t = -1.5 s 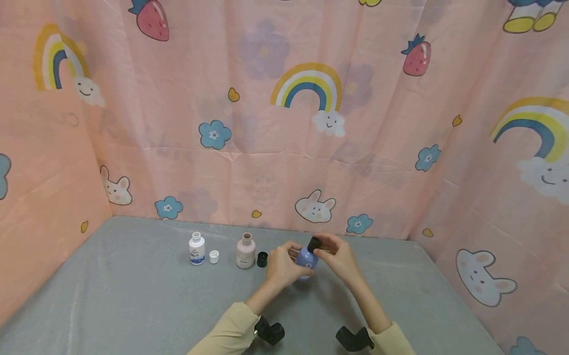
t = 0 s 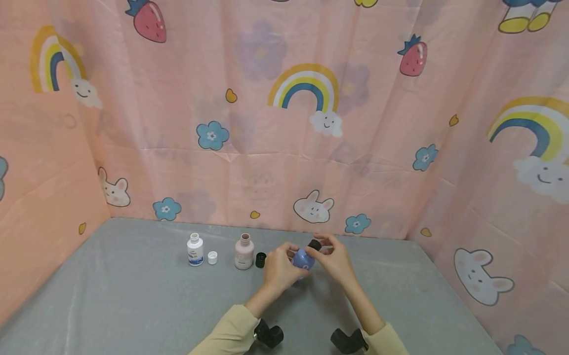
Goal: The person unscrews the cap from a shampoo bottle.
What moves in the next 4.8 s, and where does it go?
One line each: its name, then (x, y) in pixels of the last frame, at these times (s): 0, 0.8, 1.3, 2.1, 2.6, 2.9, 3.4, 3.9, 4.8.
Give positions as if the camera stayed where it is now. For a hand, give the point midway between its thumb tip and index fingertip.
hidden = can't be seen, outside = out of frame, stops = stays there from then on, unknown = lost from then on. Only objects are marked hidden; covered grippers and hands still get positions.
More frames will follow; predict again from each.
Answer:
black bottle cap: (314, 246) (314, 247) (314, 245) (312, 244) (314, 244) (315, 244) (320, 243) (324, 247) (328, 252)
right hand: (319, 241) (320, 244) (319, 243) (316, 242) (318, 241) (318, 242) (322, 241) (328, 244) (333, 251)

